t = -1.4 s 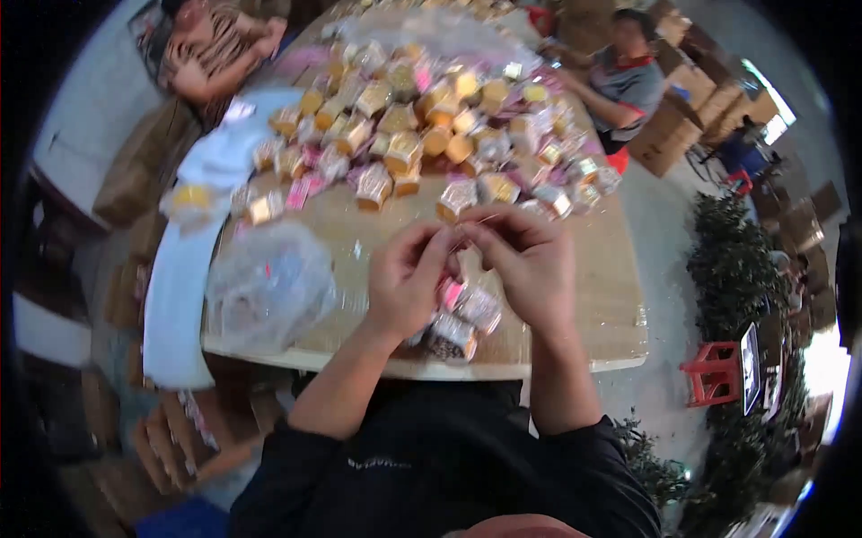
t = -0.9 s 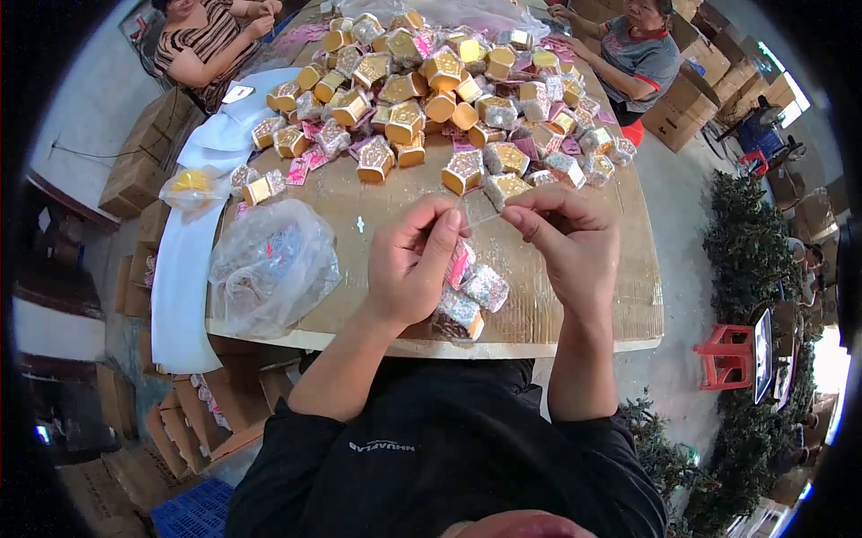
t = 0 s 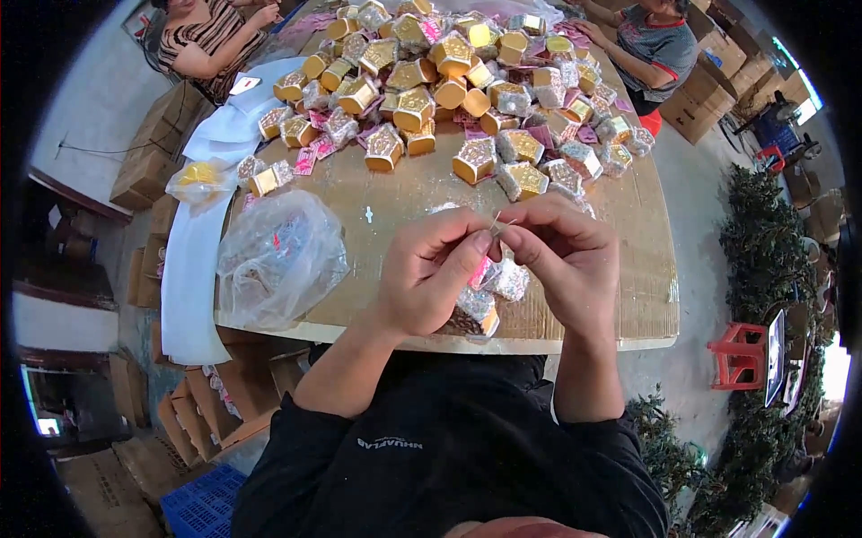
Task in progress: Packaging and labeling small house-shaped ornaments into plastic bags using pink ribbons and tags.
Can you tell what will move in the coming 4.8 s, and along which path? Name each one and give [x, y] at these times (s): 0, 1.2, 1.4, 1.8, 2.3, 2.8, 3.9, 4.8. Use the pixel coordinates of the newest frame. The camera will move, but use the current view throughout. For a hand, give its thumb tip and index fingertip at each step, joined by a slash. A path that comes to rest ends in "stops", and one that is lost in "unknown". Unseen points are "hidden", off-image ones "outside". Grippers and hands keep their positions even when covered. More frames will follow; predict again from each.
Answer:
bunch of glittery house ornaments with pink tags: [485, 289] [477, 288] [492, 304] [503, 327] [606, 358] [539, 313] [462, 300] [485, 303]
left hand: [483, 239]/[491, 253] [416, 219]/[431, 236] [345, 177]/[379, 180] [383, 182]/[395, 167] [381, 229]/[393, 234] [421, 236]/[441, 213] [476, 248]/[474, 263] [493, 253]/[490, 243]
right hand: [506, 235]/[506, 217] [527, 177]/[514, 182] [465, 242]/[465, 232] [466, 218]/[485, 205] [506, 247]/[505, 243] [501, 274]/[511, 251] [508, 249]/[514, 234] [521, 246]/[526, 238]

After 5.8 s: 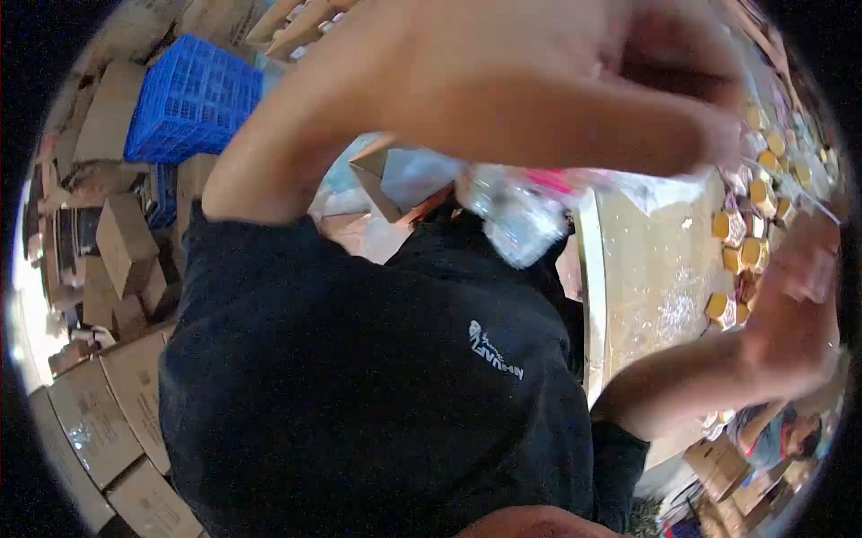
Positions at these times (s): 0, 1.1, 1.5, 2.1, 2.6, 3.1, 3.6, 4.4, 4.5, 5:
bunch of glittery house ornaments with pink tags: [523, 213] [424, 176] [433, 169] [462, 162] stops
left hand: [613, 94]/[604, 91] [420, 183]/[423, 176] [417, 169]/[425, 174] outside [638, 139]/[649, 124] [574, 228]/[581, 218] unknown

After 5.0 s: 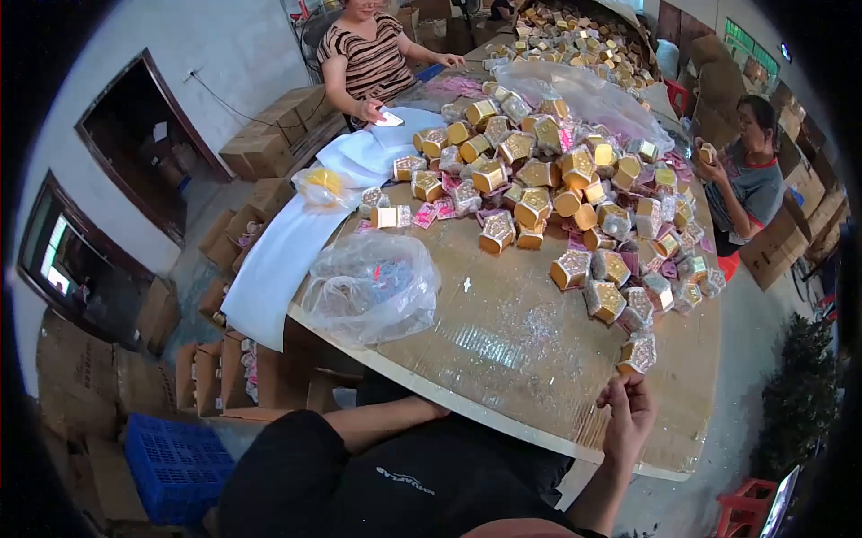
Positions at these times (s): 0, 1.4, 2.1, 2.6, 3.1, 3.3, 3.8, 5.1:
bunch of glittery house ornaments with pink tags: hidden hidden hidden hidden [644, 227] [641, 228] [647, 251] [461, 342]
right hand: [618, 383]/[617, 381] [600, 370]/[602, 370] [599, 346]/[598, 348] [642, 323]/[642, 324] [633, 246]/[644, 240] [630, 254]/[640, 237] [670, 232]/[672, 233] [652, 278]/[665, 275]

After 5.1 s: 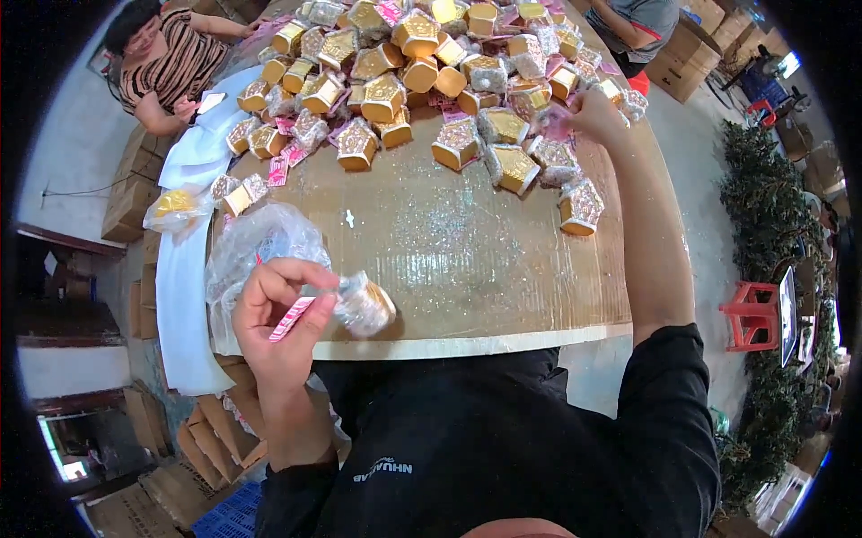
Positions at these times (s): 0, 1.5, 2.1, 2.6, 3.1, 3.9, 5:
bunch of glittery house ornaments with pink tags: [353, 307] [400, 286] [391, 302] [387, 311] [321, 324] [377, 346] [393, 315]
left hand: [330, 298]/[296, 298] [404, 273]/[404, 209] [391, 264]/[424, 254] [341, 255]/[390, 288] [314, 275]/[343, 294] [410, 315]/[393, 298] [430, 311]/[401, 261]
right hand: [563, 121]/[577, 113] [398, 306]/[398, 260] [399, 319]/[370, 240] [507, 88]/[527, 85] [574, 20]/[578, 25] [412, 294]/[402, 279] [414, 288]/[407, 268]

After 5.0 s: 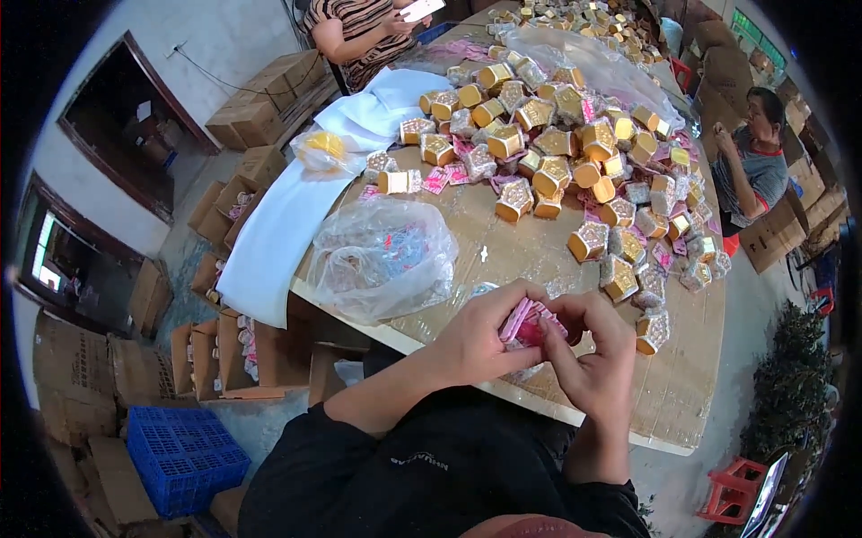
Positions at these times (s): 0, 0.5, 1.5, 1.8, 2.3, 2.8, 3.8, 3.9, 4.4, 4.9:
bunch of glittery house ornaments with pink tags: [525, 339] [517, 347] [522, 349] [524, 349] [523, 349] [523, 349] [517, 344] [518, 345] [525, 342] [538, 293]
left hand: [544, 350]/[541, 305] [533, 354]/[534, 314] [532, 351]/[532, 321] [531, 349]/[532, 321] [528, 350]/[529, 322] [532, 352]/[531, 319] [529, 347]/[524, 310] [530, 347]/[523, 311] [537, 342]/[531, 302] [549, 281]/[537, 258]
right hand: [549, 327]/[554, 311] [541, 333]/[550, 317] [537, 340]/[546, 326] [535, 342]/[546, 327] [536, 343]/[545, 330] [540, 337]/[548, 325] [533, 334]/[544, 320] [533, 335]/[545, 321] [536, 330]/[551, 313] [555, 311]/[577, 288]

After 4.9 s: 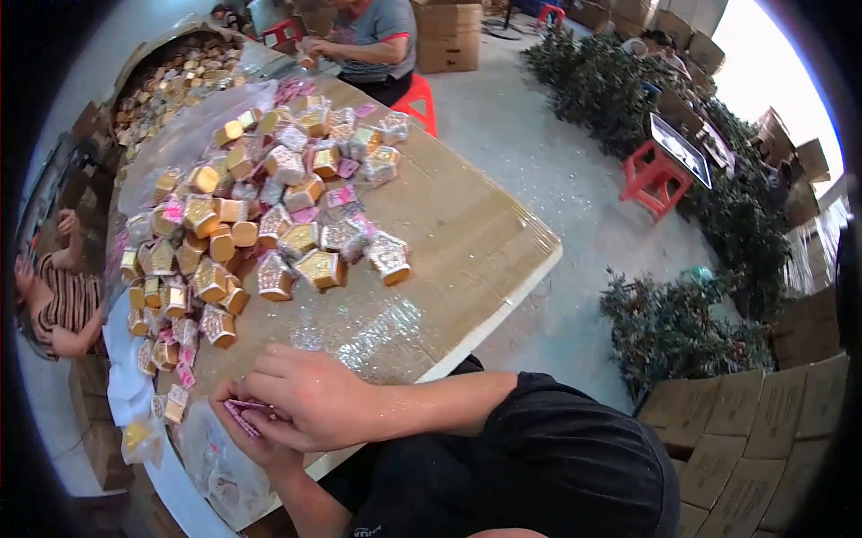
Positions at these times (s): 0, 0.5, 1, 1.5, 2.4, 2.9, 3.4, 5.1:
bunch of glittery house ornaments with pink tags: [248, 417] [267, 366] [253, 366] [255, 404] [300, 443] [293, 424] [273, 400] [284, 444]
left hand: [247, 395]/[237, 381] [237, 393]/[238, 385] [275, 396]/[258, 394] [231, 369]/[217, 348] [269, 396]/[272, 379] [272, 377]/[269, 358] [279, 386]/[274, 359] [236, 426]/[244, 373]
right hand: [258, 421]/[244, 393] [256, 405]/[253, 382] [269, 424]/[257, 409] [262, 390]/[238, 341] [287, 415]/[224, 404] [284, 409]/[226, 376] [274, 393]/[239, 366] [279, 410]/[222, 381]

